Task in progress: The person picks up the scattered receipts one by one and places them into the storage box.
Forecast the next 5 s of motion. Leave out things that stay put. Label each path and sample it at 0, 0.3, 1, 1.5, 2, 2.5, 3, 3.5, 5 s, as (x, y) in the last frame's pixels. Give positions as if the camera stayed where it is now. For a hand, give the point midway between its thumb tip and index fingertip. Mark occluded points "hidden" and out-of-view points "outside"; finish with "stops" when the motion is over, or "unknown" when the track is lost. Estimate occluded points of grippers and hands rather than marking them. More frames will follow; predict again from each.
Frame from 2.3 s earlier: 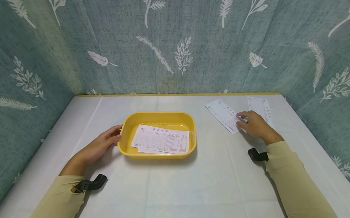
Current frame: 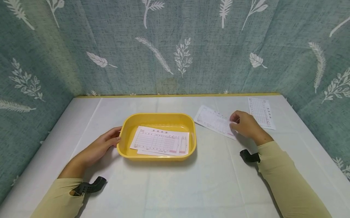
white paper receipt with red print: (217, 122) (217, 125) (217, 125) (216, 123) (216, 121) (216, 121) (216, 116) (214, 109) (194, 123)
right hand: (225, 123) (223, 123) (223, 126) (223, 128) (222, 125) (222, 121) (223, 112) (223, 106) (208, 118)

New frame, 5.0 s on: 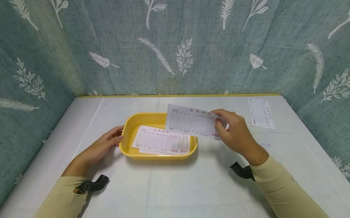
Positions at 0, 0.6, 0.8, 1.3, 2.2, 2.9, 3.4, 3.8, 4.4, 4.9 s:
white paper receipt with red print: (196, 122) (195, 124) (194, 125) (191, 127) (166, 130) (158, 137) (157, 142) stops
right hand: (210, 117) (208, 120) (208, 120) (204, 122) (177, 123) (167, 129) (166, 134) (164, 134) (164, 138) (165, 137)

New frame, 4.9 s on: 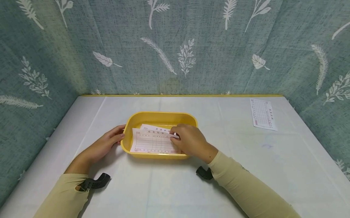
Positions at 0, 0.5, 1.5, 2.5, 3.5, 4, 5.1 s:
right hand: (166, 137) (169, 136) (169, 134) (186, 129) (215, 118) (228, 113) (245, 112)

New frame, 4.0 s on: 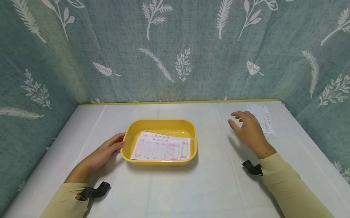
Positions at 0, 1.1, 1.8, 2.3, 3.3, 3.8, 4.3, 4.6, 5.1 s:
white paper receipt with red print: (262, 117) (262, 117) (262, 117) (262, 117) (262, 117) (255, 116) (246, 112) (242, 113) (235, 111)
right hand: (225, 118) (242, 116) (249, 119) (252, 120) (256, 123) (256, 122) (256, 120) (256, 118) (250, 116)

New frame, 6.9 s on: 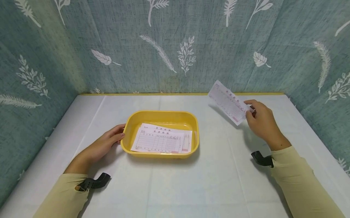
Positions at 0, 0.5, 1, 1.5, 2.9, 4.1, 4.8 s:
white paper receipt with red print: (231, 103) (225, 102) (217, 104) (209, 107) (196, 117) (161, 129) (165, 134)
right hand: (241, 107) (237, 107) (231, 108) (225, 113) (216, 120) (179, 128) (180, 130)

